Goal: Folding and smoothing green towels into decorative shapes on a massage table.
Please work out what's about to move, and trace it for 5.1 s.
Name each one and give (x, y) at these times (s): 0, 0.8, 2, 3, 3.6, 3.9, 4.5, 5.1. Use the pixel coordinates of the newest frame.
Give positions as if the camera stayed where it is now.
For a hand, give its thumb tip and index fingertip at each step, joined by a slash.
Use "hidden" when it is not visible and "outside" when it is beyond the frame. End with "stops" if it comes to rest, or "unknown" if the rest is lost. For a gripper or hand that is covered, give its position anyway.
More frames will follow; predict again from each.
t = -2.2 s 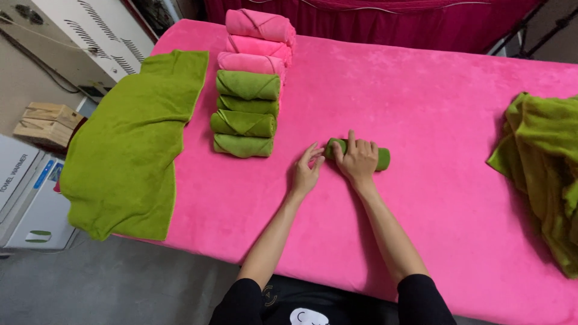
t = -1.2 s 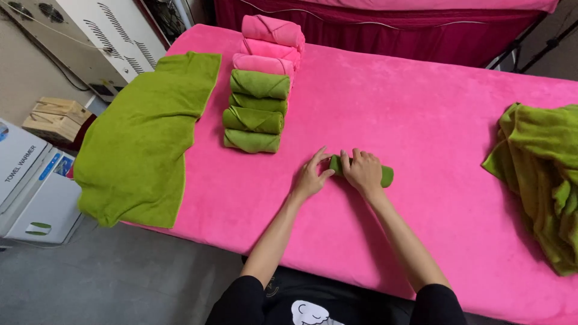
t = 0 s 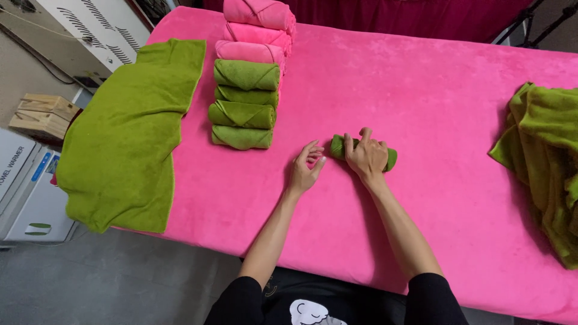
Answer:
rolled green towel: (363, 153) (367, 176) (368, 159) (368, 151) (369, 142) stops
left hand: (324, 158)/(318, 140) (328, 161)/(330, 147) (346, 147)/(348, 143) (347, 156)/(348, 133) (336, 142)/(334, 127) (358, 149)/(358, 140) (360, 138)/(356, 138) (357, 138)/(356, 137)
right hand: (343, 135)/(361, 134) (348, 151)/(362, 140) (345, 158)/(356, 140) (368, 148)/(371, 138) (345, 147)/(368, 126) (348, 154)/(368, 130) (350, 157)/(365, 132) (349, 159)/(364, 135)

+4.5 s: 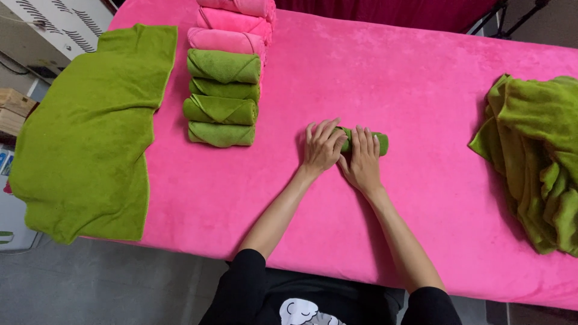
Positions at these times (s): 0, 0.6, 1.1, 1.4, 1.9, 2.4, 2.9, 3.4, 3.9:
rolled green towel: (356, 142) (358, 143) (356, 138) (357, 130) (358, 147) (357, 168) (359, 168) (357, 150) (355, 154)
left hand: (347, 136)/(343, 135) (344, 136)/(343, 135) (307, 124)/(312, 112) (317, 122)/(320, 111) (346, 162)/(345, 125) (340, 178)/(340, 143) (336, 174)/(342, 143) (310, 140)/(310, 127) (335, 159)/(326, 129)
right hand: (337, 155)/(352, 129) (336, 157)/(351, 131) (333, 144)/(353, 123) (337, 125)/(351, 119) (343, 135)/(351, 139) (344, 155)/(347, 150) (339, 167)/(347, 150) (337, 126)/(347, 134) (332, 124)/(342, 135)

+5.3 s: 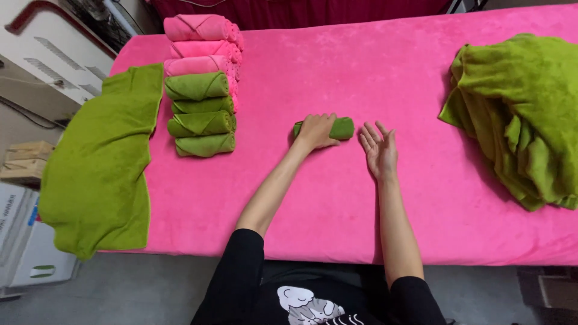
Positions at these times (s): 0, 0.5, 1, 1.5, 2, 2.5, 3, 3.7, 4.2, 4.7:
rolled green towel: (323, 129) (298, 158) (298, 160) (300, 160) (299, 161) (299, 160) (299, 158) (297, 154) (298, 154) (264, 134)
left hand: (339, 146)/(333, 117) (318, 178)/(315, 147) (317, 175)/(315, 148) (320, 177)/(316, 148) (315, 174)/(318, 149) (310, 174)/(317, 149) (317, 178)/(317, 146) (317, 178)/(318, 142) (311, 173)/(313, 139) (257, 117)/(265, 120)
right hand: (397, 128)/(377, 120) (387, 133)/(370, 127) (346, 151)/(347, 142) (331, 165)/(329, 163) (329, 164)/(328, 162) (332, 170)/(327, 165) (348, 155)/(344, 147) (353, 150)/(351, 142) stops

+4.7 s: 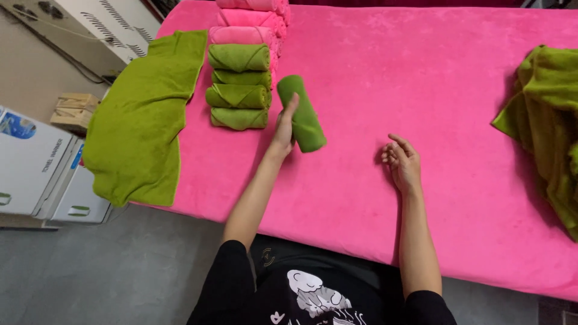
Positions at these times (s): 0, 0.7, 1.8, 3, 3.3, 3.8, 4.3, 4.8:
rolled green towel: (302, 114) (300, 114) (319, 127) (287, 106) (224, 77) (230, 64) (239, 78) (238, 78)
left hand: (299, 95)/(305, 99) (310, 103)/(286, 94) (319, 141)/(337, 116) (294, 109)/(284, 78) (216, 57)/(233, 56) (242, 82)/(238, 46) (254, 94)/(254, 64) (255, 97)/(253, 59)

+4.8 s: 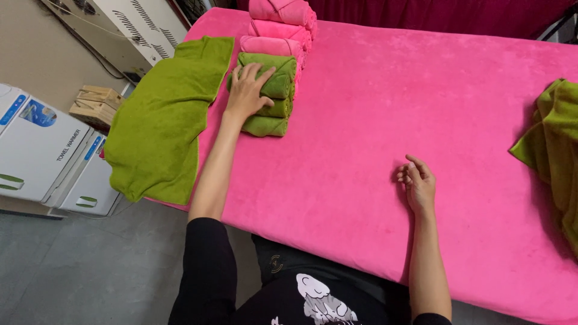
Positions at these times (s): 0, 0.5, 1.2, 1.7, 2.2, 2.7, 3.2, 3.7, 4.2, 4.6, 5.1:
loose green towel: hidden hidden hidden outside outside outside (557, 102) (376, 129) (355, 181) (355, 178) (372, 119)
left hand: (272, 104)/(275, 69) (319, 131)/(309, 102) (307, 116)/(286, 92) (358, 157)/(355, 142) (357, 156)/(355, 140) (360, 155)/(360, 139) (359, 149)/(362, 145) (310, 85)/(300, 72) (319, 166)/(314, 158) (318, 174)/(309, 157) (290, 52)/(290, 60)
right hand: (410, 163)/(408, 154) (409, 163)/(407, 154) (409, 162)/(407, 153) (408, 165)/(408, 155) (535, 138)/outside outside outside (408, 95)/(405, 82) (390, 168)/(394, 160) (397, 171)/(398, 165) (489, 88)/(504, 72)

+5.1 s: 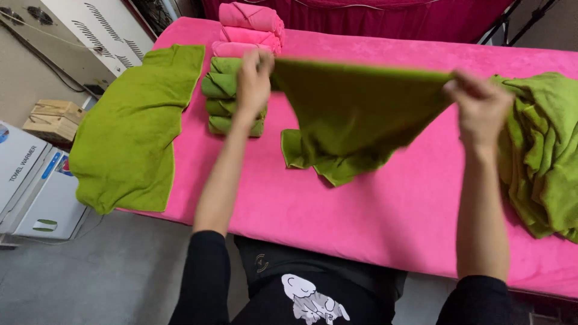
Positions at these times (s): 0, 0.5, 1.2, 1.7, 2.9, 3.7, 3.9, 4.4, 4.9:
loose green towel: (352, 113) (392, 106) (378, 145) (380, 71) (341, 139) (338, 150) (338, 151) (339, 150) (361, 48)
left hand: (270, 56)/(270, 64) (234, 29)/(245, 42) (308, 87)/(312, 86) (236, 42)/(244, 52) (277, 130)/(278, 135) (293, 158)/(290, 152) (289, 167)/(288, 160) (287, 143)/(296, 138) unknown
right hand: (447, 84)/(458, 69) (566, 117)/(575, 102) (448, 135)/(442, 129) (556, 105)/(563, 100) (428, 146)/(430, 146) (371, 167)/(369, 157) (383, 180)/(384, 176) (388, 159)/(389, 157) (540, 35)/(539, 29)

